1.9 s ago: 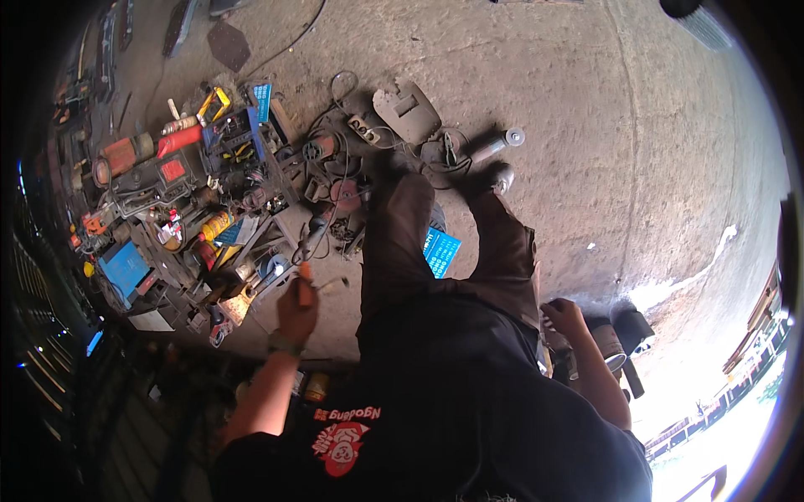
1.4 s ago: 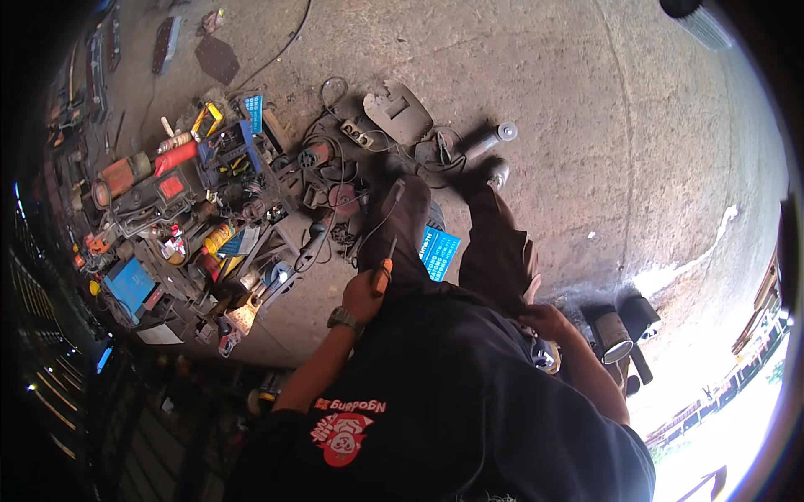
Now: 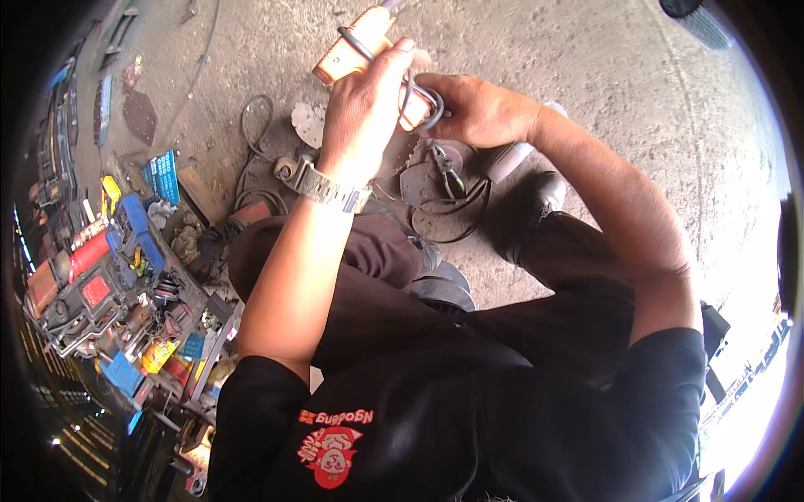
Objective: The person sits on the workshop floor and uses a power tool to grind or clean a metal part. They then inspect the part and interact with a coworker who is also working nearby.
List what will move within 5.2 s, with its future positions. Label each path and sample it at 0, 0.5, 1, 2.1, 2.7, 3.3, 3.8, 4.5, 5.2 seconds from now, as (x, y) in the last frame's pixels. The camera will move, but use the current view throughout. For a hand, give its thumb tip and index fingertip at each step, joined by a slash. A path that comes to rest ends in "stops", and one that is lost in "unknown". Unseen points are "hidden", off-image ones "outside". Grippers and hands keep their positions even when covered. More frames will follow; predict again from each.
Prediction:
orange soldering gun with cord: (359, 48) (420, 88) (492, 29) (458, 74) (462, 38) (473, 66) (469, 46) (526, 70) (556, 73)
yellow and black screwdriver: hidden hidden (347, 353) (347, 353) (347, 353) (347, 353) (351, 358) (281, 393) (268, 365)
left hand: (395, 43)/(417, 72) (460, 142)/(510, 116) (383, 274)/(335, 193) (309, 347)/(262, 326) (359, 339)/(363, 338) (359, 291)/(374, 287) (371, 310)/(382, 306) (295, 351)/(296, 350) (278, 335)/(285, 335)
right hand: (434, 132)/(408, 83) (447, 197)/(431, 128) (515, 114)/(467, 58) (427, 90)/(405, 82) (452, 54)/(459, 43) (483, 89)/(481, 77) (488, 80)/(478, 60) (526, 100)/(522, 72) (559, 100)/(556, 78)

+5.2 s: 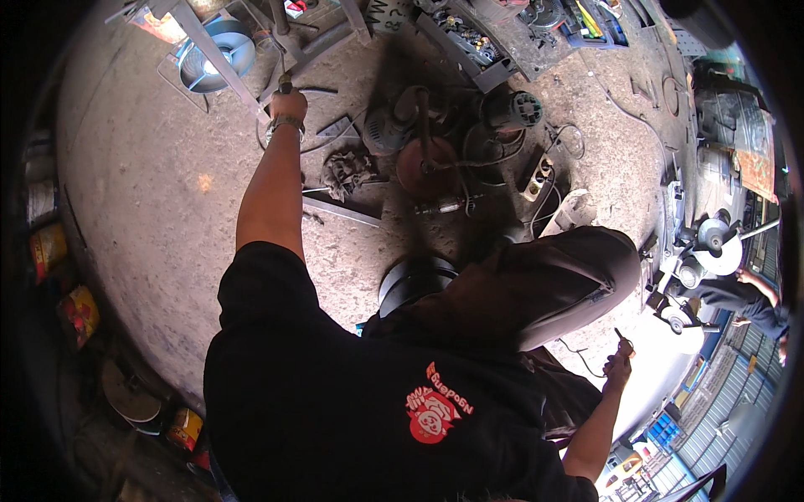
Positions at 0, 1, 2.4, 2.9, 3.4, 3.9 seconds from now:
orange soldering gun with cord: (624, 348) (620, 343) (627, 340) (629, 330) (645, 331) (652, 321)
yellow and black screwdriver: (285, 82) (281, 77) (287, 71) (257, 179) (187, 140) (190, 154)
left hand: (294, 87)/(286, 96) (289, 80)/(278, 91) (297, 70)/(304, 85) (268, 175)/(265, 172) (199, 140)/(192, 144) (207, 158)/(204, 149)
right hand: (618, 352)/(618, 347) (613, 348)/(615, 339) (617, 347)/(620, 340) (620, 337)/(624, 326) (637, 337)/(635, 339) (646, 330)/(645, 331)

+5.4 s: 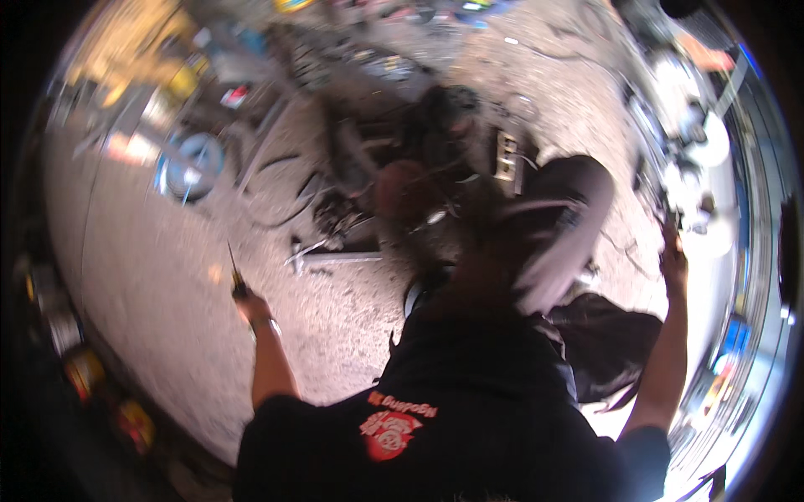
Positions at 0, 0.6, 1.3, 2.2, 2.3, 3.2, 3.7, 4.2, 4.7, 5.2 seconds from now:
orange soldering gun with cord: (672, 228) (666, 235) (658, 263) (672, 228) (671, 220) (694, 197) (676, 157) (680, 273) (695, 277) (698, 297)
yellow and black screwdriver: (237, 280) (410, 250) outside hidden hidden hidden hidden hidden hidden hidden
left hand: (246, 282)/(241, 281) (413, 260)/(408, 248) outside (673, 251)/(667, 250) (672, 237)/(670, 235) (691, 192)/(690, 203) (671, 168)/(670, 165) (660, 275)/(677, 264) (643, 252)/(654, 248) (649, 272)/(647, 260)
right hand: (666, 240)/(665, 227) (664, 248)/(667, 228) (658, 268)/(657, 255) (665, 252)/(675, 235) (662, 247)/(675, 229) (679, 275)/(676, 274) (675, 298)/(674, 296) (674, 273)/(667, 255) (694, 279)/(692, 253) (699, 292)/(701, 277)

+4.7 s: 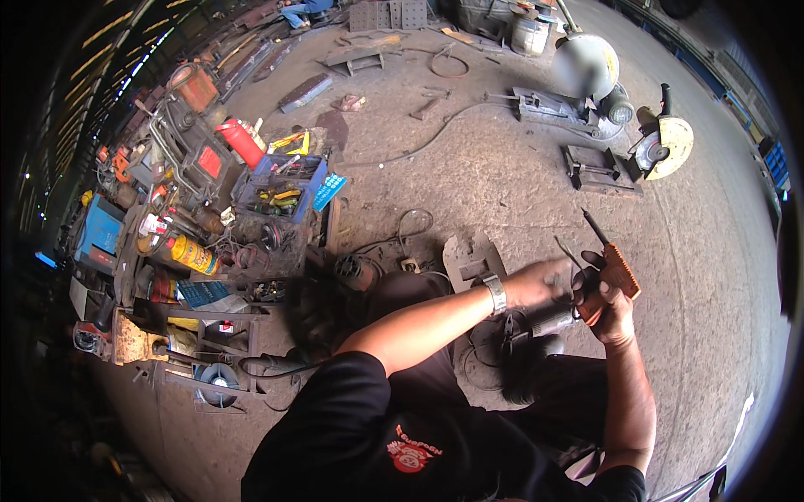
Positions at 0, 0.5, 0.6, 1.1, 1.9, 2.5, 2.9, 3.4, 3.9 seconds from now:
orange soldering gun with cord: (616, 274) (653, 278) (661, 280) (678, 281) (713, 318) (591, 262) (622, 257) (655, 267) (648, 285)
left hand: (558, 286)/(573, 268) (576, 300)/(570, 289) (573, 284)/(569, 267) (561, 298)/(543, 296) (501, 194)/(505, 193) (549, 236)/(558, 218) (539, 238)/(537, 231) (529, 214)/(533, 208) (450, 218)/(457, 215)
right hand: (607, 284)/(601, 245) (643, 277)/(647, 246) (655, 278)/(650, 249) (678, 277)/(669, 252) (704, 304)/(705, 299) (573, 271)/(569, 256) (603, 263)/(598, 255) (638, 268)/(633, 263) (632, 296)/(633, 273)

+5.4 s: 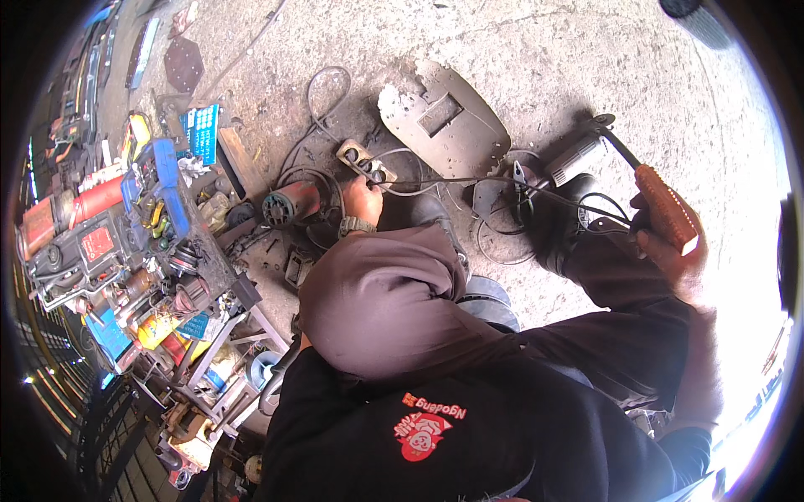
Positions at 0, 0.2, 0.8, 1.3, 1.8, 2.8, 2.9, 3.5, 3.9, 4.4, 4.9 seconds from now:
orange soldering gun with cord: (666, 208) (668, 207) (655, 203) (636, 188) (592, 172) (555, 153) (564, 156) (563, 180) (403, 76) (206, 175) (254, 198)
left hand: (375, 186)/(368, 180) (373, 185)/(367, 179) (380, 179)/(375, 173) (353, 185)/(345, 176) (486, 222)/(478, 191) (541, 177)/(557, 150) (545, 182)/(560, 155) (573, 202)/(573, 205) (429, 121)/(446, 98) (223, 181)/(230, 178) (271, 195)/(278, 195)
right hand: (642, 234)/(643, 190) (642, 235)/(644, 188) (637, 233)/(636, 174) (617, 214)/(612, 162) (591, 209)/(597, 174) (567, 243)/(570, 190) (569, 243)/(573, 191) (563, 277)/(572, 213) (694, 283)/(712, 199) (746, 257)/(743, 202) (742, 233)/(745, 184)

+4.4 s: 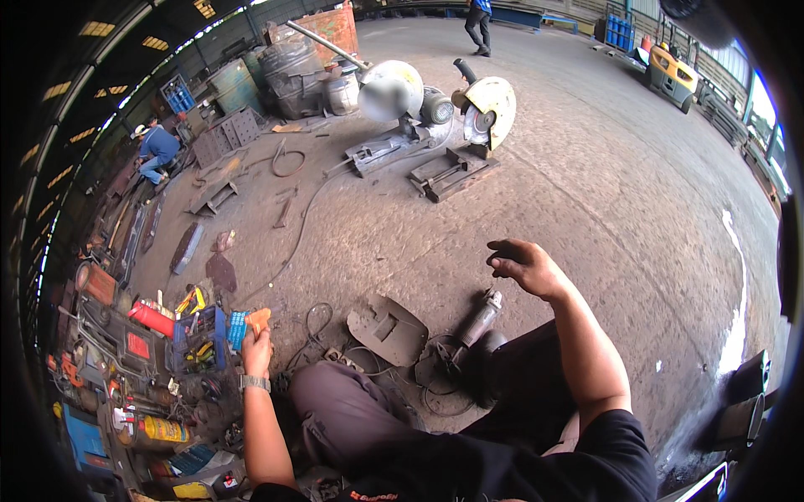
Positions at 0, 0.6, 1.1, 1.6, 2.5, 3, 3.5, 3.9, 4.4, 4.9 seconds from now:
orange soldering gun with cord: (259, 321) (273, 361) (281, 360) (316, 379) (352, 441) (371, 466) (381, 472) (388, 474) stops
left hand: (267, 327)/(270, 328) (284, 361)/(288, 364) (290, 361)/(295, 364) (324, 383)/(331, 379) (358, 447)/(342, 438) (379, 478)/(360, 468) (385, 485)/(374, 479) (392, 485)/(385, 480) (380, 481)/(364, 481) (372, 476)/(369, 476)
right hand: (495, 261)/(490, 247) (503, 258)/(499, 240) (505, 279)/(504, 262) (505, 270)/(500, 258) (501, 274)/(500, 265) (501, 277)/(501, 266) (509, 278)/(509, 267) (512, 279)/(512, 269) stops

